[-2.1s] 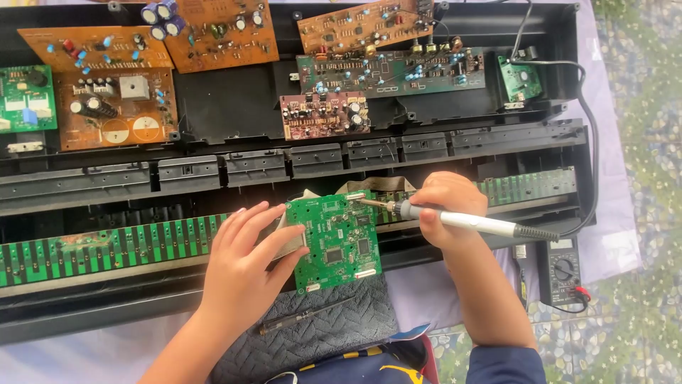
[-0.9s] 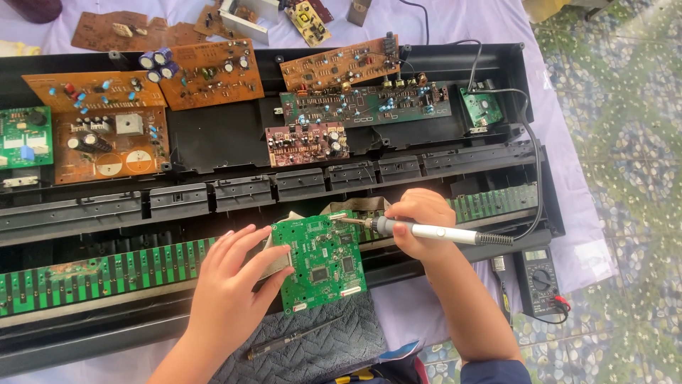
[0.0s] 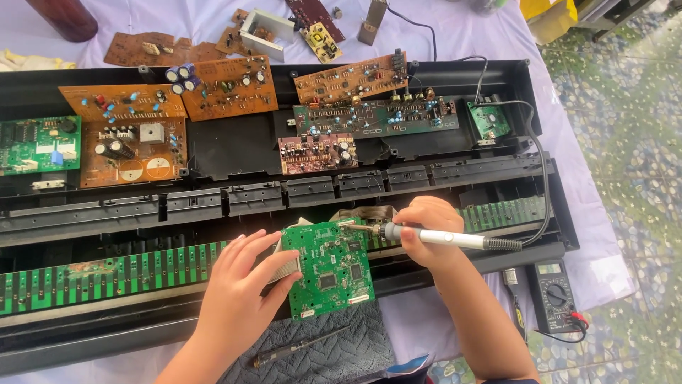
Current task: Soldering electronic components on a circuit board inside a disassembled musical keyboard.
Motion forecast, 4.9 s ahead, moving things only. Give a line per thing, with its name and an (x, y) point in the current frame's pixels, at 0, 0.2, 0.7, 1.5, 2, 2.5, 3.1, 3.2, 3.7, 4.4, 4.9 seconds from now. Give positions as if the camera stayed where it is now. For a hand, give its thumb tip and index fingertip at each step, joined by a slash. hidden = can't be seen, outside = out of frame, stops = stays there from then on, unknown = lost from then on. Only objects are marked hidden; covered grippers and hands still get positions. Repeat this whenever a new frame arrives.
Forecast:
white and grey soldering iron: (425, 236) (425, 237) (427, 237) (433, 236) (439, 237) stops
left hand: (293, 277)/(294, 258) (294, 277)/(294, 259) (294, 275)/(293, 260) (294, 277)/(293, 261) (292, 277)/(293, 263) (292, 277)/(292, 261) (294, 276)/(293, 261) (294, 276)/(293, 262) (293, 273)/(293, 262) (295, 269)/(287, 269) (307, 272)/(290, 268)
right hand: (405, 227)/(396, 224) (404, 228)/(396, 225) (407, 226)/(396, 223) (416, 223)/(403, 223) (422, 220)/(409, 223) (423, 221)/(410, 223) (425, 223)/(412, 227) (426, 222)/(412, 226) (423, 220)/(409, 225) (425, 220)/(410, 225) (428, 225)/(412, 228)

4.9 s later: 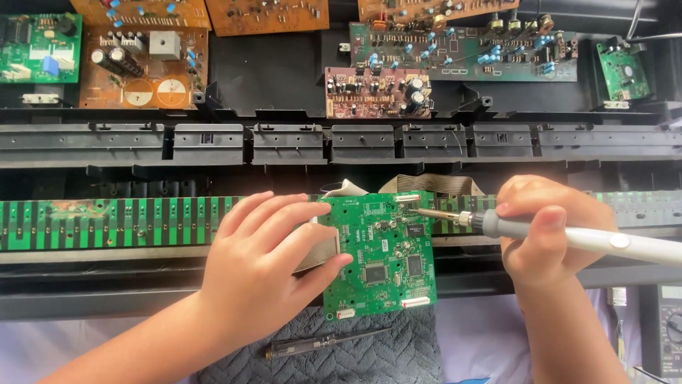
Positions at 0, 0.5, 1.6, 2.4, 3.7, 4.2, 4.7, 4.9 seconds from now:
white and grey soldering iron: (568, 237) (571, 227) (582, 235) (594, 234) (581, 221) (602, 212) (589, 224) (598, 215)
right hand: (552, 210)/(507, 212) (550, 198)/(512, 206) (568, 205)/(523, 218) (580, 204)/(540, 218) (568, 191)/(530, 211) (590, 178)/(551, 199) (576, 191)/(535, 212) (589, 182)/(545, 204)

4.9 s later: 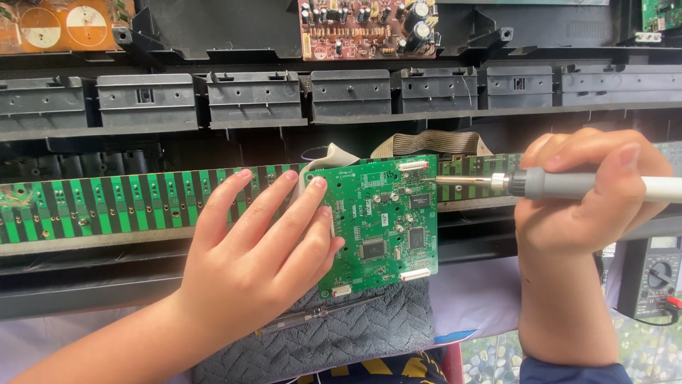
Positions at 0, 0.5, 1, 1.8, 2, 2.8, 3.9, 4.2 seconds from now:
white and grey soldering iron: (629, 188) (619, 201) (618, 195) (616, 193) (616, 192) (614, 192) (598, 189) (598, 189)
square green circuit board with chips and white connectors: (374, 227) (376, 226) (376, 229) (376, 229) (376, 229) (375, 239) (380, 240) (381, 240)
left hand: (337, 233)/(319, 227) (352, 242)/(321, 225) (356, 260)/(323, 223) (334, 234)/(321, 225) (331, 231)/(321, 225) (335, 245)/(326, 213) (336, 245)/(331, 215) (338, 246)/(332, 214)
right hand: (627, 150)/(563, 169) (623, 171)/(554, 180) (618, 161)/(558, 176) (618, 158)/(560, 176) (615, 157)/(556, 175) (604, 155)/(544, 171) (584, 154)/(520, 170) (586, 154)/(521, 171)

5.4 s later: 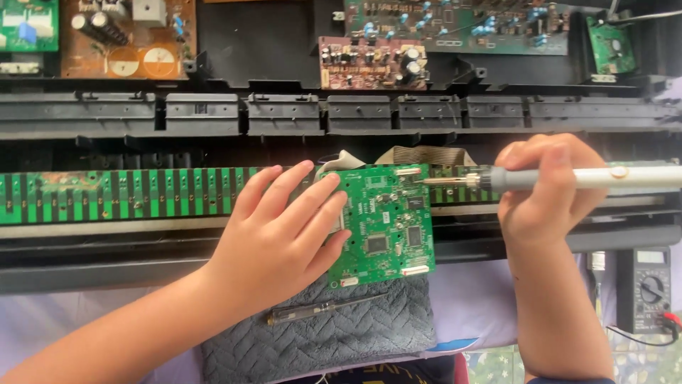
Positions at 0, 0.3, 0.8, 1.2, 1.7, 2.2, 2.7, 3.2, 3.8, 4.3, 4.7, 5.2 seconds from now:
left hand: (345, 226)/(340, 203) (343, 224)/(337, 205) (342, 222)/(336, 200) (345, 225)/(339, 198) (343, 216)/(335, 217) (338, 213)/(332, 226) (338, 212)/(329, 226) (345, 214)/(327, 223) (355, 230)/(329, 225) stops
right hand: (556, 148)/(518, 170) (558, 145)/(519, 167) (565, 151)/(527, 171) (564, 163)/(524, 179) (570, 162)/(527, 181) (566, 157)/(527, 180) (570, 161)/(530, 183) (575, 157)/(533, 182) (572, 148)/(529, 177) (569, 153)/(531, 185) (557, 152)/(522, 182) (562, 151)/(526, 180)

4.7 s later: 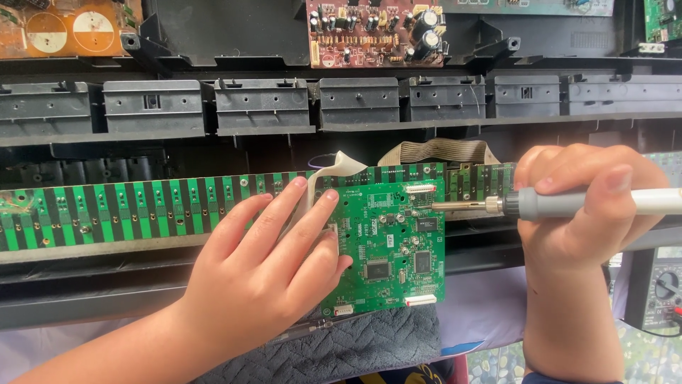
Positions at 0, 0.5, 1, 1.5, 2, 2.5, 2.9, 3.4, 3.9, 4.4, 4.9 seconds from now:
right hand: (616, 168)/(557, 194) (620, 165)/(561, 191) (632, 176)/(561, 195) (629, 175)/(556, 194) (624, 182)/(558, 194) (622, 180)/(559, 200) (623, 178)/(559, 199) (625, 166)/(560, 187) (632, 166)/(571, 193) (632, 166)/(566, 190) (624, 175)/(561, 197)

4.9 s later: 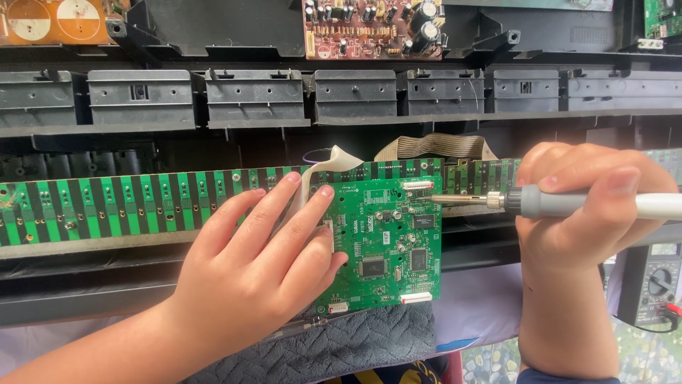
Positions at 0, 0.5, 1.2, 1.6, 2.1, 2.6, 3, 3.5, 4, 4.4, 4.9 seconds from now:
white and grey soldering iron: (624, 205) (624, 195) (622, 203) (623, 203) (628, 200) (634, 196) (634, 197) (631, 196) (643, 193) (634, 184) (641, 181)
right hand: (624, 171)/(559, 193) (623, 154)/(565, 183) (623, 164)/(560, 188) (621, 166)/(557, 191) (626, 161)/(561, 193) (634, 159)/(567, 191) (641, 160)/(570, 185) (639, 159)/(567, 185) (647, 155)/(579, 182) (637, 142)/(571, 180) (651, 138)/(579, 176)

